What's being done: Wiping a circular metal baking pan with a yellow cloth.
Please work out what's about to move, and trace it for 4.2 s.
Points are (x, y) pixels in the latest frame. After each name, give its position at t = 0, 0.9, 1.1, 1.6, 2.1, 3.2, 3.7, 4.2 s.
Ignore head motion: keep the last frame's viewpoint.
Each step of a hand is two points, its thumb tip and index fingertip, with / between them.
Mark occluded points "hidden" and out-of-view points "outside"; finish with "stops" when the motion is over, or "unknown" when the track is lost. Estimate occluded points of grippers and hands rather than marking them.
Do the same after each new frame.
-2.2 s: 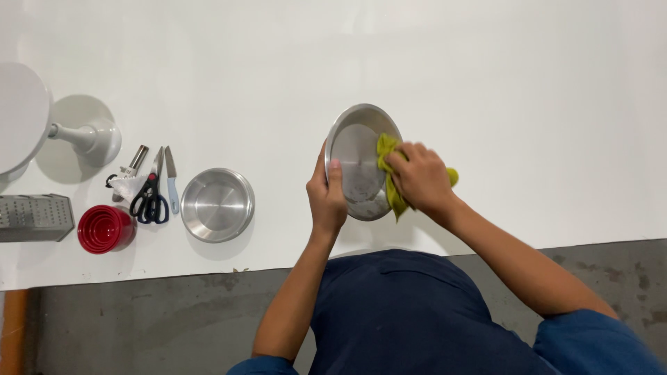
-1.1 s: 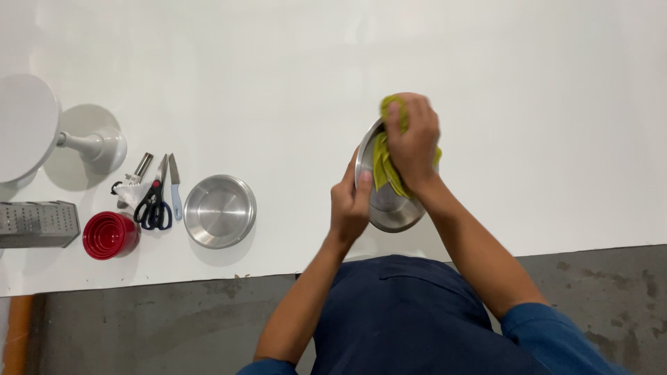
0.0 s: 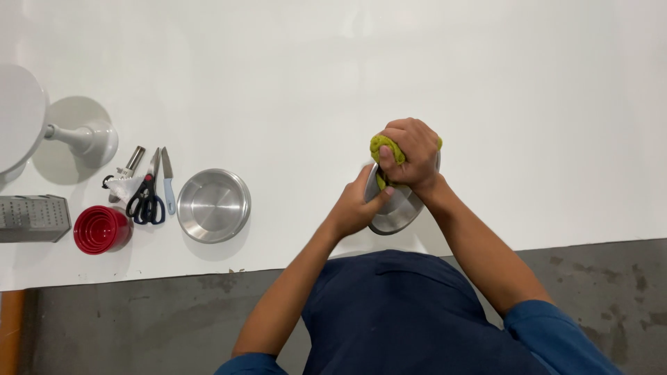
round metal baking pan: (401, 185) (374, 159) (380, 158) (358, 171) (383, 155) (378, 174) (375, 176) (379, 165)
yellow cloth: (386, 154) (365, 202) (369, 201) (382, 200) (412, 207) (375, 151) (361, 170) (365, 157)
left hand: (391, 188)/(386, 166) (337, 165)/(354, 157) (348, 165)/(362, 170) (330, 172)/(342, 178) (336, 134)/(352, 137) (360, 167)/(373, 185) (365, 166)/(370, 183) (368, 167)/(369, 185)
right hand: (384, 139)/(387, 134) (377, 224)/(368, 191) (364, 195)/(356, 183) (384, 183)/(382, 166) (398, 198)/(399, 176) (395, 128)/(406, 123) (391, 141)/(395, 144) (404, 120)/(400, 130)

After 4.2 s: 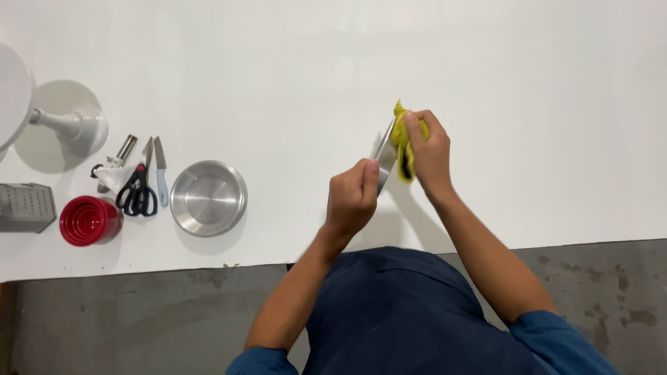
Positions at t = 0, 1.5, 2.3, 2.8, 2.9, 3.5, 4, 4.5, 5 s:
round metal baking pan: (385, 159) (379, 152) (325, 151) (295, 178) (313, 182) (367, 188) (617, 186) (632, 184) (574, 181)
yellow cloth: (404, 141) (386, 182) (402, 190) (350, 163) stops
left hand: (374, 161)/(373, 179) (325, 146)/(355, 160) (259, 161)/(284, 169) (304, 207)/(297, 214) (332, 220)/(329, 215) (325, 186)/(317, 167) (272, 145)/(305, 119) (289, 153)/(304, 115) (299, 160)/(307, 121)
right hand: (409, 115)/(404, 125) (370, 206)/(375, 182) (401, 193)/(404, 181) (402, 167)/(402, 165) (404, 169)/(388, 171) (423, 183)/(405, 187) (577, 161)/(539, 149) (545, 142)/(538, 164) (501, 150)/(488, 154)

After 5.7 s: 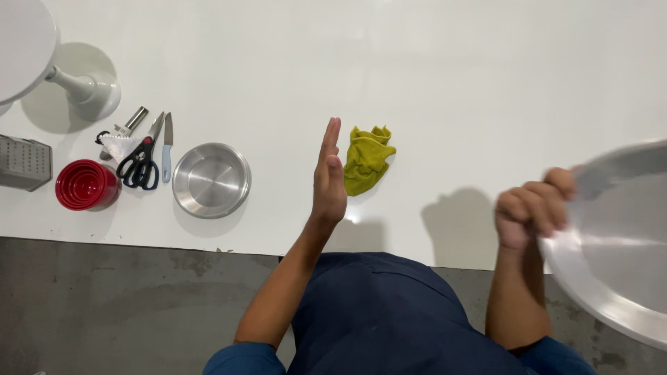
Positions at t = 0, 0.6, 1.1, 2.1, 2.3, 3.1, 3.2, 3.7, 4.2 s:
round metal baking pan: (638, 243) (617, 218) (626, 229) (601, 220) (420, 198) (609, 242) (604, 223) (637, 239) (571, 226)
left hand: (332, 156)/(335, 122) (333, 154)/(336, 122) (329, 156)/(336, 126) (321, 160)/(329, 133) (320, 160)/(328, 132) (315, 162)/(323, 136) (316, 162)/(325, 137) (312, 157)/(318, 137) (323, 159)/(326, 144)
right hand: (564, 196)/(541, 197) (550, 179)/(542, 195) (559, 183)/(557, 203) (527, 189)/(518, 200) (479, 181)/(458, 185) (526, 190)/(513, 197) (490, 171)/(477, 173) (478, 164)/(464, 179) (480, 172)/(457, 186)

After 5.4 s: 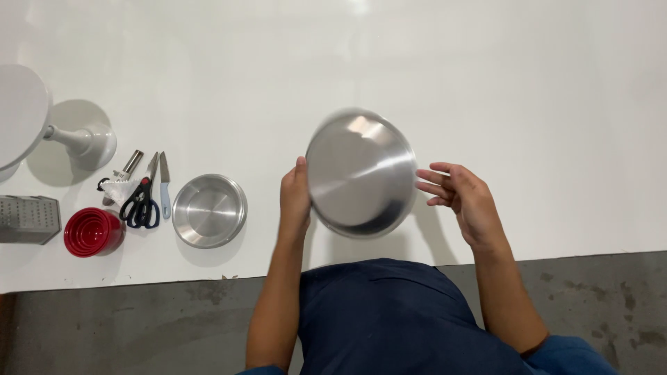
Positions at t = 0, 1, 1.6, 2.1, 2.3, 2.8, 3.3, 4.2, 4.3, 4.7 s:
round metal baking pan: (361, 173) (349, 191) (349, 192) (300, 197) (352, 178) (351, 199) (362, 186) (369, 180) (385, 193) (333, 199)
left hand: (300, 159)/(323, 169) (303, 168)/(317, 187) (293, 169)/(315, 177) (305, 180)/(303, 187) (297, 161)/(321, 171) (306, 164)/(324, 181) (299, 159)/(322, 170) (304, 158)/(322, 182) (307, 163)/(330, 182) (300, 174)/(319, 179)
right hand: (457, 165)/(431, 166) (444, 174)/(432, 170) (443, 174)/(432, 169) (442, 175)/(432, 171) (437, 175)/(426, 171) (436, 176)/(425, 173) (438, 175)/(427, 171) (443, 176)/(434, 172) (442, 178)/(434, 175) (444, 188)/(435, 183)

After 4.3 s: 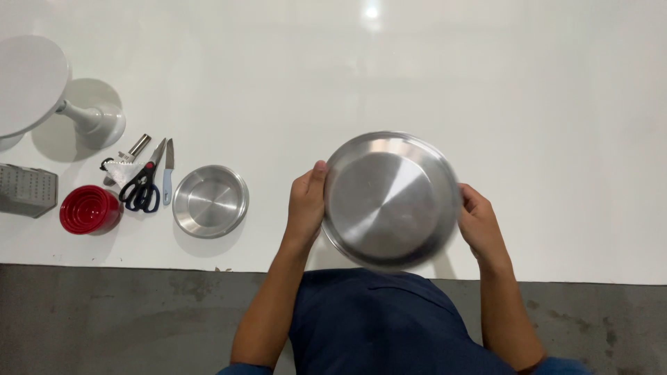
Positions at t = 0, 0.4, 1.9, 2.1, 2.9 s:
round metal baking pan: (391, 200) (340, 201) (284, 202) (324, 239) outside
left hand: (319, 163)/(338, 184) (310, 173)/(329, 180) (257, 175)/(275, 182) (288, 180)/(302, 200) (405, 323)/(385, 341)
right hand: (446, 193)/(439, 189) (448, 202)/(438, 197) (399, 226)/(396, 220) (393, 256)/(389, 242) outside

